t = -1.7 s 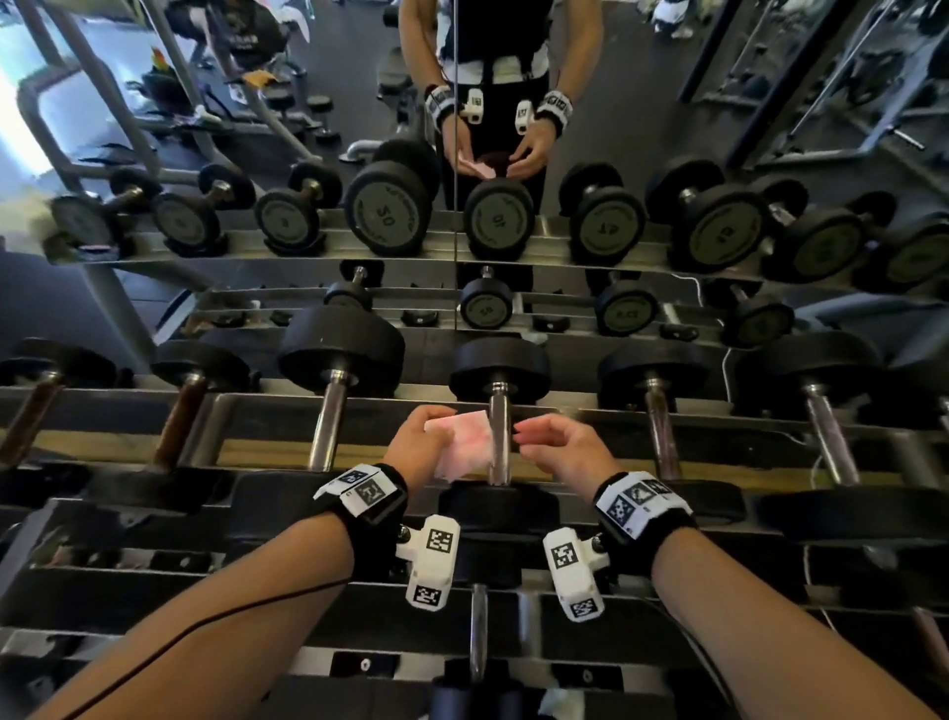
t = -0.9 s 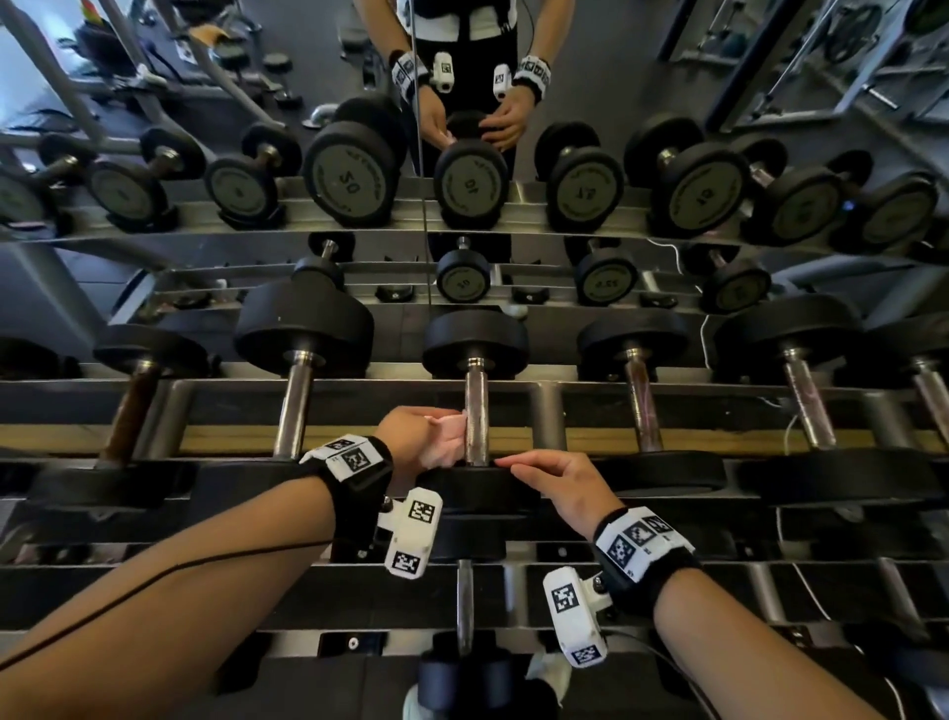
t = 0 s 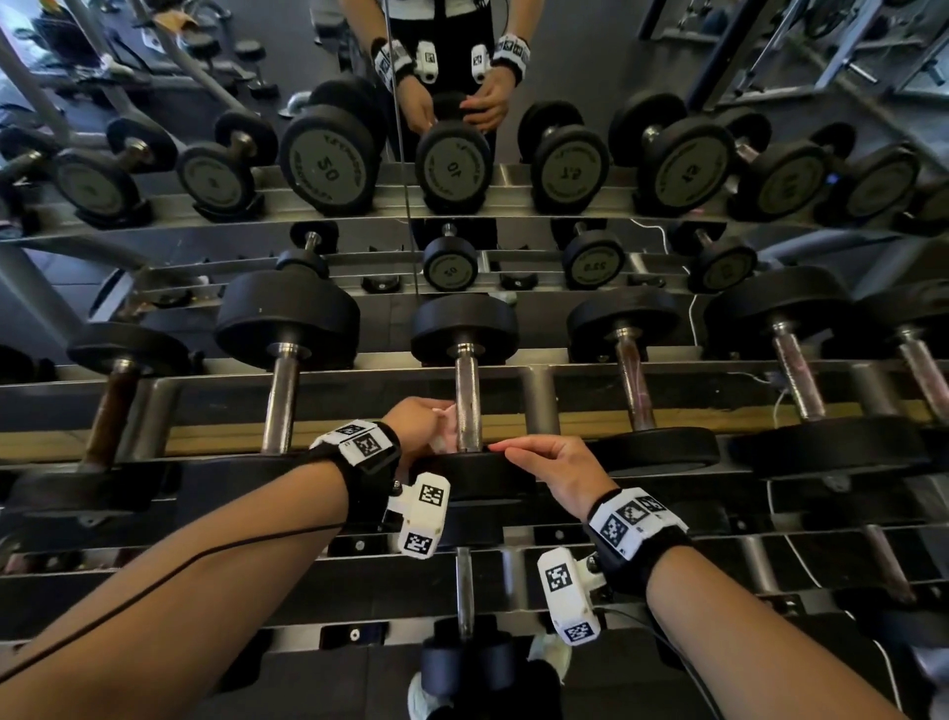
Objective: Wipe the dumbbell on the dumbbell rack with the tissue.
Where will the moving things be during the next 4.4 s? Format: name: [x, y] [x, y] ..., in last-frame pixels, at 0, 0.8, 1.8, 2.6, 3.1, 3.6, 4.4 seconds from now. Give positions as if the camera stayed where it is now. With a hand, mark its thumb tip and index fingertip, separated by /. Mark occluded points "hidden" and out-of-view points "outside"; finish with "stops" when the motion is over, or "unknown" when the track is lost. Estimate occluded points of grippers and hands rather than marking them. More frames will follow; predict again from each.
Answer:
pink tissue: [445, 428] [438, 427] [443, 411] [440, 422] [455, 411] [469, 372] [446, 441]
left hand: [441, 421]/[461, 416] [430, 425]/[452, 418] [445, 397]/[458, 395] [448, 408]/[463, 411] [468, 398]/[471, 418] [472, 380]/[471, 394] [441, 445]/[465, 446]
right hand: [506, 454]/[494, 448] [507, 452]/[494, 449] [505, 452]/[493, 447] [505, 455]/[495, 449] [505, 454]/[495, 447] [508, 455]/[497, 449] [539, 464]/[510, 453]

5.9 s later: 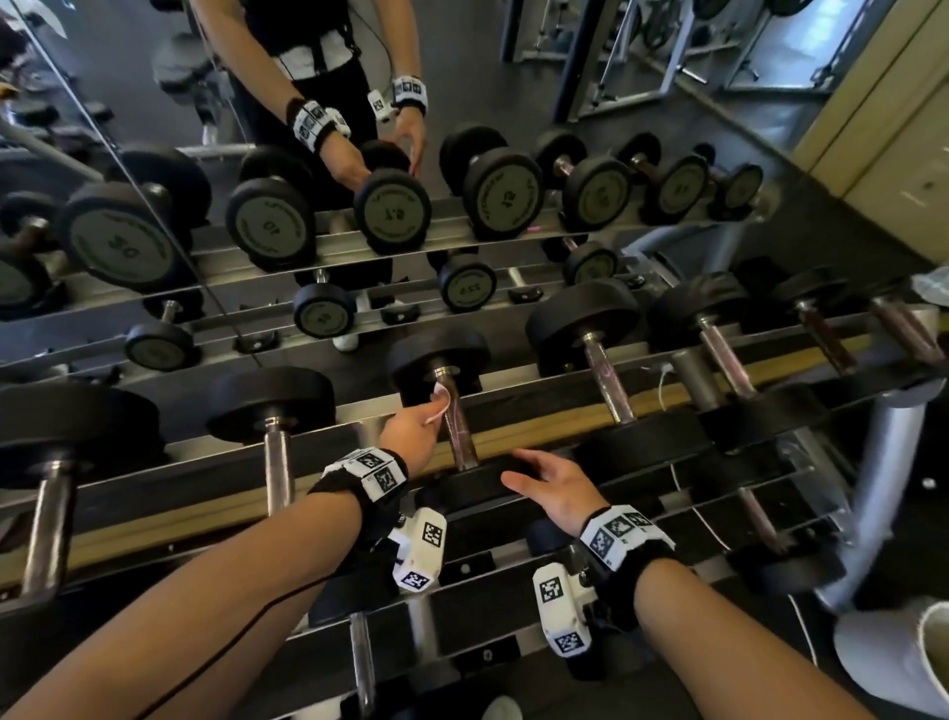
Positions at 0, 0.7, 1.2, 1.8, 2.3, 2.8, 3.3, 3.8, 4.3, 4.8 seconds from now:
pink tissue: [439, 402] [451, 405] [436, 383] [468, 425] [467, 418] [469, 422] [467, 422] [464, 418] [433, 411] [438, 397]
left hand: [441, 411]/[454, 404] [442, 429]/[465, 403] [418, 389]/[449, 378] [455, 457]/[486, 440] [438, 427]/[488, 421] [457, 426]/[493, 424] [457, 423]/[484, 424] [448, 422]/[492, 398] [420, 389]/[438, 382] [425, 386]/[440, 377]

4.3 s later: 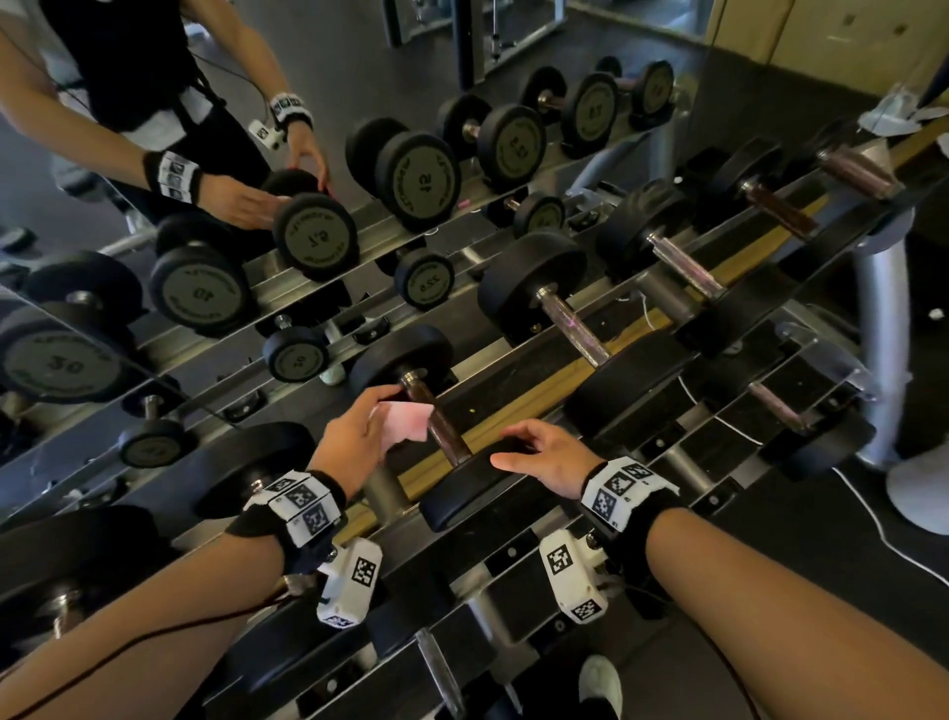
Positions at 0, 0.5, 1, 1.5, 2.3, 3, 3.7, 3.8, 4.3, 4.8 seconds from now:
pink tissue: [405, 422] [406, 406] [382, 407] [425, 414] [432, 410] [397, 416] [411, 428] [396, 407] [457, 449] [430, 420]
left hand: [383, 405]/[401, 391] [389, 400]/[402, 385] [362, 394]/[364, 390] [420, 448]/[435, 399] [415, 446]/[445, 389] [396, 423]/[395, 393] [409, 427]/[423, 414] [403, 425]/[414, 409] [439, 457]/[463, 443] [435, 447]/[449, 421]

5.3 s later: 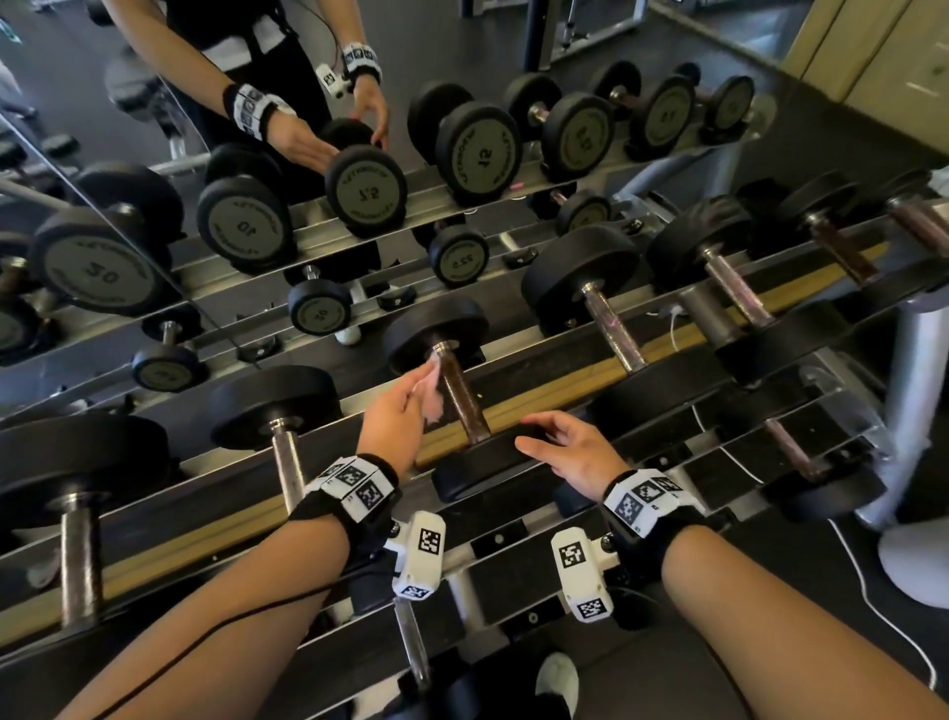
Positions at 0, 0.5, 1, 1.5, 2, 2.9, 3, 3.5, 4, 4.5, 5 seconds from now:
pink tissue: [430, 387] [472, 414] [453, 409] [443, 422] [440, 424] [441, 418] [437, 406] [428, 400] [425, 378] [432, 388] [432, 392]
left hand: [420, 387]/[433, 362] [462, 435]/[492, 425] [443, 408]/[467, 400] [443, 418]/[446, 412] [436, 419]/[445, 405] [436, 414]/[443, 399] [431, 405]/[434, 385] [411, 404]/[417, 379] [427, 369]/[426, 368] [420, 377]/[426, 374] [426, 381]/[434, 379]
right hand: [517, 447]/[518, 424] [516, 444]/[517, 424] [497, 440]/[500, 421] stops

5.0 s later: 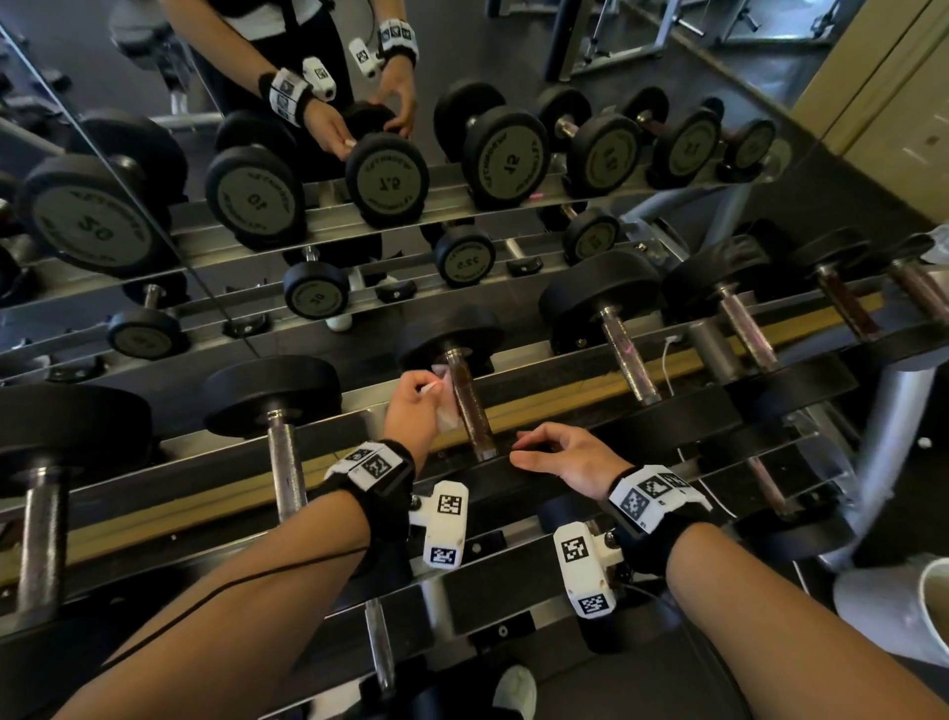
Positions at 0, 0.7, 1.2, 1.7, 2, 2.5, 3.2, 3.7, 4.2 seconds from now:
pink tissue: [442, 399] [460, 447] [459, 403] [478, 439] [545, 390] [595, 375] [621, 361] [621, 328] [630, 383]
left hand: [437, 387]/[446, 386] [453, 426]/[456, 428] [466, 408]/[467, 423] [455, 421]/[469, 422] [515, 375]/[522, 366] [588, 363]/[590, 349] [628, 366]/[633, 356] [627, 352]/[641, 337] [621, 364]/[643, 364]
right hand: [511, 458]/[512, 448] [515, 461]/[515, 447] [513, 459]/[515, 444] [577, 424]/[569, 412] [670, 386]/[664, 370] [705, 400]/[705, 386] stops

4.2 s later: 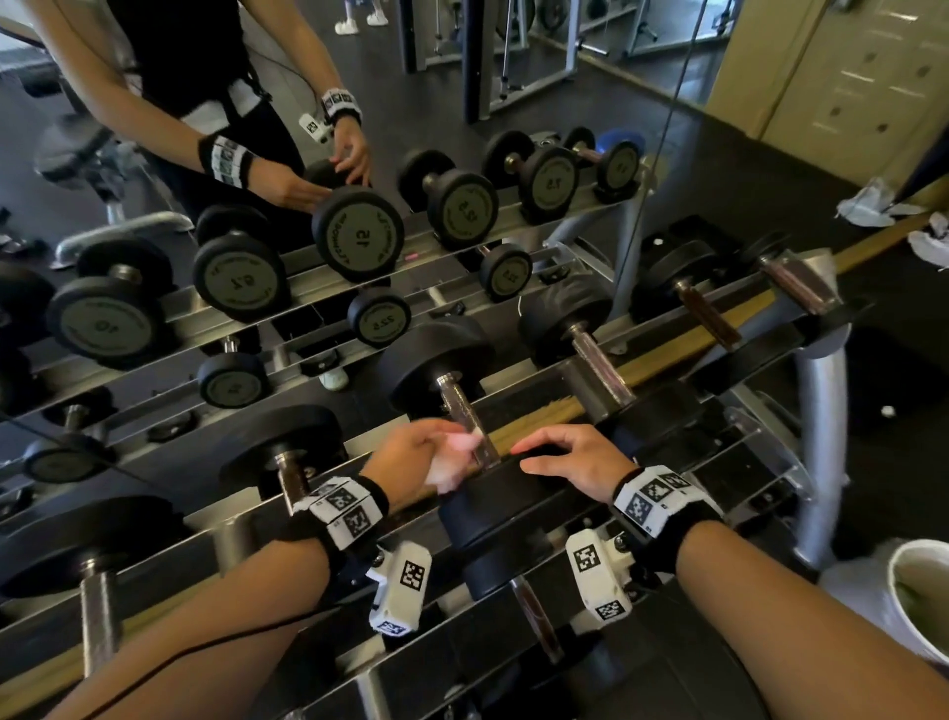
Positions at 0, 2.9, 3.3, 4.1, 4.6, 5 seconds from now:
pink tissue: [452, 460] [492, 433] [473, 413] [452, 438] [432, 433] [460, 445]
left hand: [440, 443]/[465, 437] [463, 460]/[503, 428] [457, 452]/[484, 414] [444, 422]/[458, 414] [427, 432]/[435, 419] [463, 461]/[480, 438]

